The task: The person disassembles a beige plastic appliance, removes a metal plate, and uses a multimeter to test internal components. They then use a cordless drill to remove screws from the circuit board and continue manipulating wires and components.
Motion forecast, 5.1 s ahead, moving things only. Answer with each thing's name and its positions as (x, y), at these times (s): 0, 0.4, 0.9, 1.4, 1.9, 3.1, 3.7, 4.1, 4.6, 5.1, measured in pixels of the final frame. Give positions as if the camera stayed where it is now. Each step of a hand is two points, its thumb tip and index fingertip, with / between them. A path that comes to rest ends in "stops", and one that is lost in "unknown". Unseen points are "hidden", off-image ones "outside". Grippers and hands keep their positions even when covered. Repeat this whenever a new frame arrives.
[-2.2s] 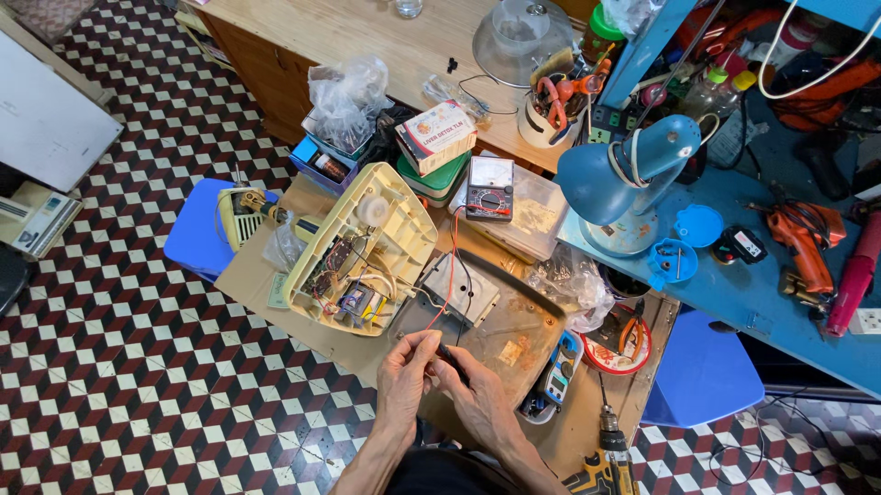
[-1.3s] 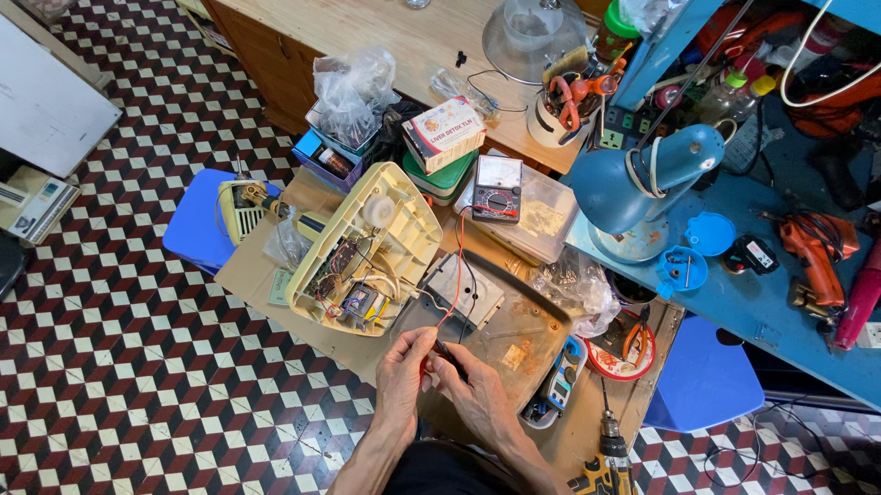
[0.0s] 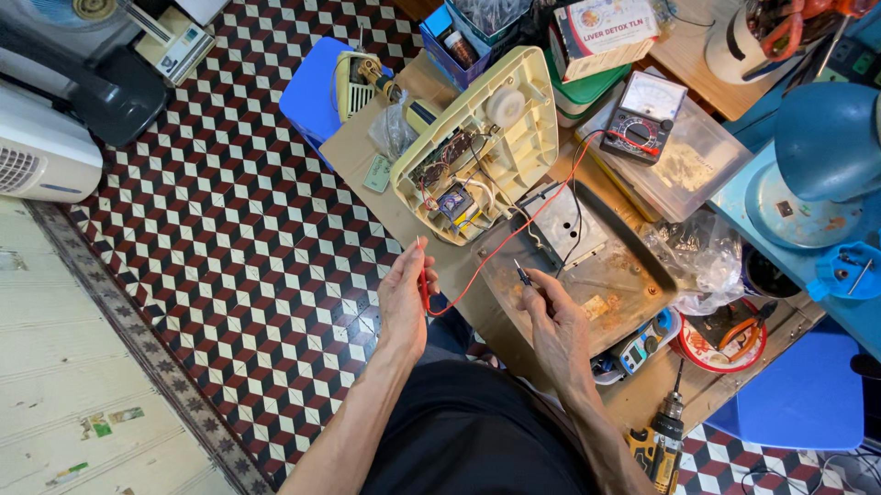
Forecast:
red multimeter probe: (423, 282) (430, 275) (425, 270) (428, 267) (464, 286) (451, 302) (453, 302) (454, 301) (461, 292) (465, 288)
black multimeter probe: (527, 279) (523, 282) (517, 278) (520, 276) (499, 274) (483, 283) (484, 284) (486, 283) (490, 276) (490, 273)
left hand: (415, 252)/(424, 241) (419, 247)/(427, 238) (417, 241)/(423, 232) (425, 240)/(431, 230) (471, 262)/(483, 252) (466, 272)/(475, 268) (469, 271)/(476, 269) (470, 271)/(478, 269) (475, 267)/(481, 263) (476, 264)/(484, 263)
right hand: (529, 290)/(525, 272) (527, 292)/(516, 277) (522, 289)/(513, 276) (526, 288)/(516, 276) (504, 287)/(500, 263) (485, 295)/(483, 270) (487, 294)/(484, 271) (488, 294)/(485, 269) (492, 287)/(489, 265) (492, 286)/(489, 263)

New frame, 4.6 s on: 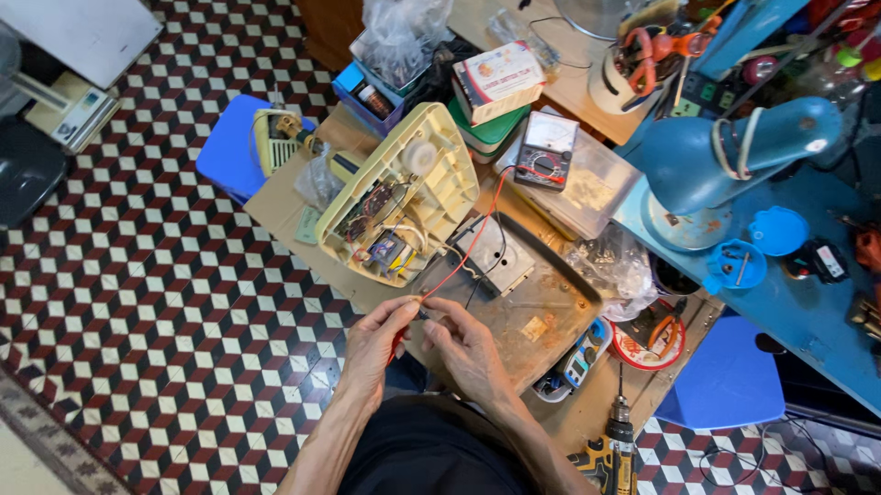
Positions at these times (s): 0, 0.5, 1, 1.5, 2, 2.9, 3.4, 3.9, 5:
red multimeter probe: (401, 334) (403, 330) (402, 330) (396, 334) (362, 311) (359, 288) (368, 266) (360, 256) (358, 257)
black multimeter probe: (425, 315) (426, 312) (427, 313) (429, 312) (439, 313) (429, 277) (420, 263) (411, 250) (411, 248)
left hand: (411, 308)/(416, 302) (411, 305)/(419, 302) (412, 306)/(420, 301) (398, 304)/(406, 297) (353, 283)/(364, 274) (362, 283)/(354, 262) (372, 272)/(366, 261) (365, 265)/(353, 265) (362, 256)/(349, 255)
right hand: (428, 325)/(424, 304) (429, 324)/(424, 302) (431, 324)/(425, 303) (438, 324)/(431, 305) (447, 326)/(437, 309) (441, 290)/(431, 273) (427, 273)/(421, 268) (418, 258)/(410, 253) (418, 258)/(411, 252)

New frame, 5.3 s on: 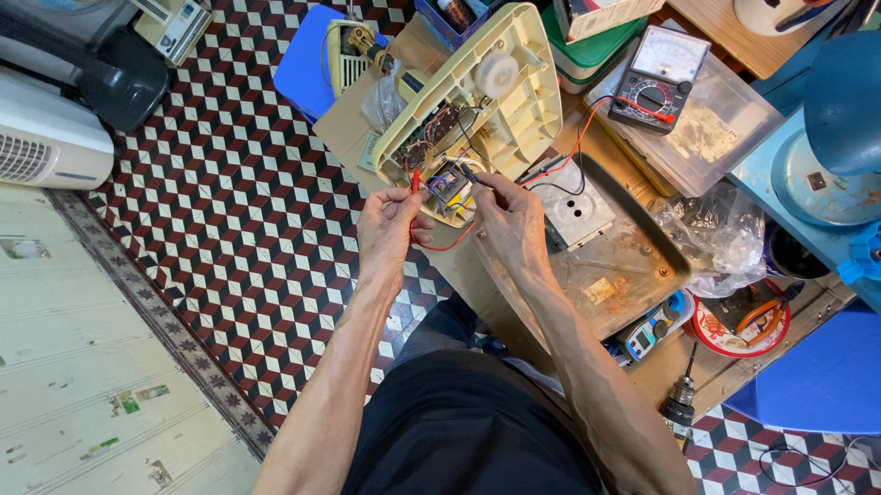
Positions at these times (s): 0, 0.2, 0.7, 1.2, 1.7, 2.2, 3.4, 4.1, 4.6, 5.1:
red multimeter probe: (414, 187) (412, 192) (410, 196) (410, 193) (411, 193) (410, 191) (415, 185) (413, 189) (441, 214) (547, 245)
black multimeter probe: (472, 177) (470, 173) (462, 176) (455, 171) (453, 169) (452, 171) (460, 159) (458, 156) (499, 161) (566, 248)
left hand: (418, 192)/(407, 192) (419, 198)/(403, 197) (414, 203)/(399, 201) (412, 200)/(398, 201) (414, 200)/(400, 200) (413, 201)/(398, 198) (418, 193)/(403, 195) (406, 191)/(398, 192) (439, 224)/(437, 216) (537, 280)/(532, 259)
right hand: (481, 188)/(471, 182) (478, 180)/(473, 171) (466, 180)/(463, 172) (458, 174)/(455, 171) (455, 171)/(452, 169) (452, 166)/(453, 163) (457, 157)/(457, 159) (459, 154)/(459, 159) (500, 164)/(503, 163) (547, 246)/(535, 248)

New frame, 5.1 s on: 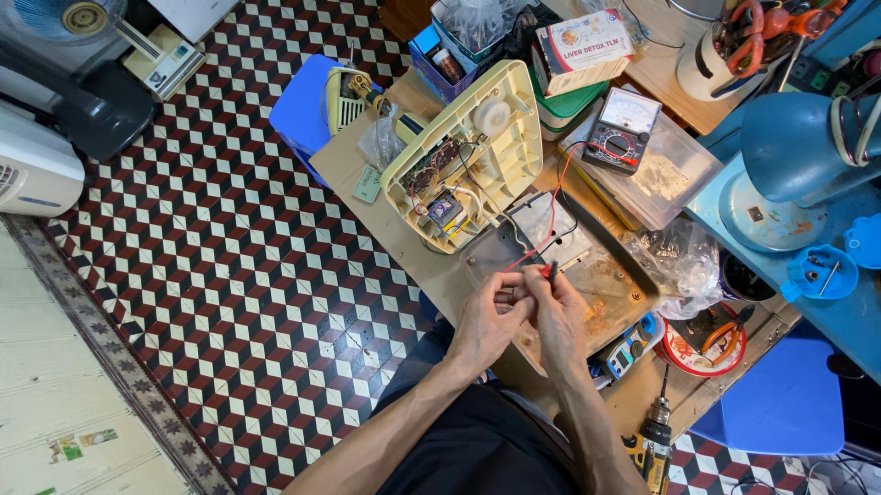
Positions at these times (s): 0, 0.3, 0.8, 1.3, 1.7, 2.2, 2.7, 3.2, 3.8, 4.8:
red multimeter probe: (534, 271) (555, 281) (508, 240) (516, 264) (554, 304) (540, 320) (511, 323) stops
black multimeter probe: (552, 272) (560, 283) (514, 241) (518, 272) (522, 293) (526, 318) (530, 342) stops
beige plastic fan base: (464, 157) (464, 157) (464, 157) (464, 157) (472, 168) stops
left hand: (528, 301)/(521, 283) (436, 272)/(435, 264) (388, 252)/(396, 247) (382, 203)/(378, 186) (395, 195)/(392, 171) (394, 199)/(391, 179) (404, 205)/(393, 179) (396, 200)/(390, 179) (395, 213)/(389, 180) (405, 207)/(391, 170)
right hand: (536, 271)/(524, 273) (552, 278)/(553, 274) (494, 226)/(491, 232) (506, 259)/(515, 256) (545, 307)/(556, 286) (520, 344)/(554, 318) (518, 353)/(545, 333) stops

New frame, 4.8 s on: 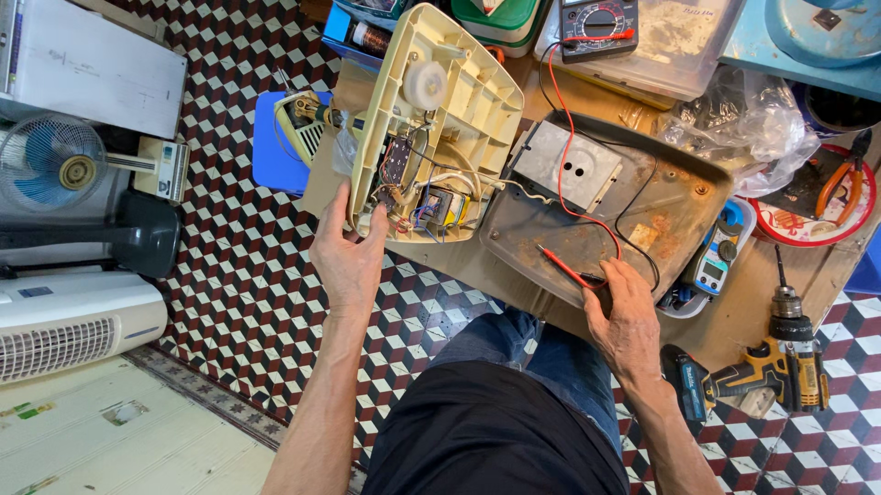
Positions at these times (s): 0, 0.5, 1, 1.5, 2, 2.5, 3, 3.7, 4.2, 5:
left hand: (382, 209)/(348, 178) (377, 212)/(349, 182) (381, 216)/(350, 187) (386, 189)/(352, 157) (385, 193)/(358, 161) (392, 197)/(354, 161) (379, 226)/(345, 182) (356, 216)/(355, 186) (429, 279)/(428, 255) (439, 214)/(423, 195)
right hand: (588, 294)/(606, 261) (582, 302)/(601, 269) (579, 301)/(597, 268) (582, 294)/(600, 261) (578, 288)/(595, 257) (579, 290)/(598, 259) (575, 316)/(595, 286) (570, 325)/(586, 293) (575, 302)/(580, 267) (582, 313)/(585, 280)

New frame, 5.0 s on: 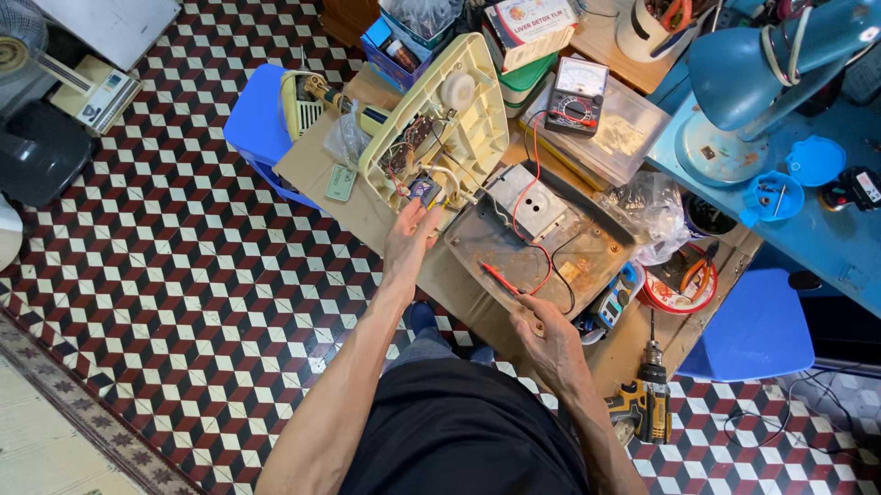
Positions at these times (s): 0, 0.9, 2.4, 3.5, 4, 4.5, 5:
yellow and black cordless drill: (643, 400) (637, 423) (555, 317) (533, 307) (529, 317) (514, 293) (505, 291)
left hand: (437, 202)/(420, 191) (404, 239)/(413, 237) (437, 240)/(422, 218) (401, 226)/(396, 221) (399, 220)/(397, 217) (411, 213)/(412, 217) (414, 205)/(411, 203)
right hand: (515, 318)/(522, 296) (673, 440)/(668, 443) (541, 320)/(542, 303) (519, 306)/(521, 293) (514, 313)/(516, 299) (495, 281)/(500, 269) (485, 282)/(487, 274)

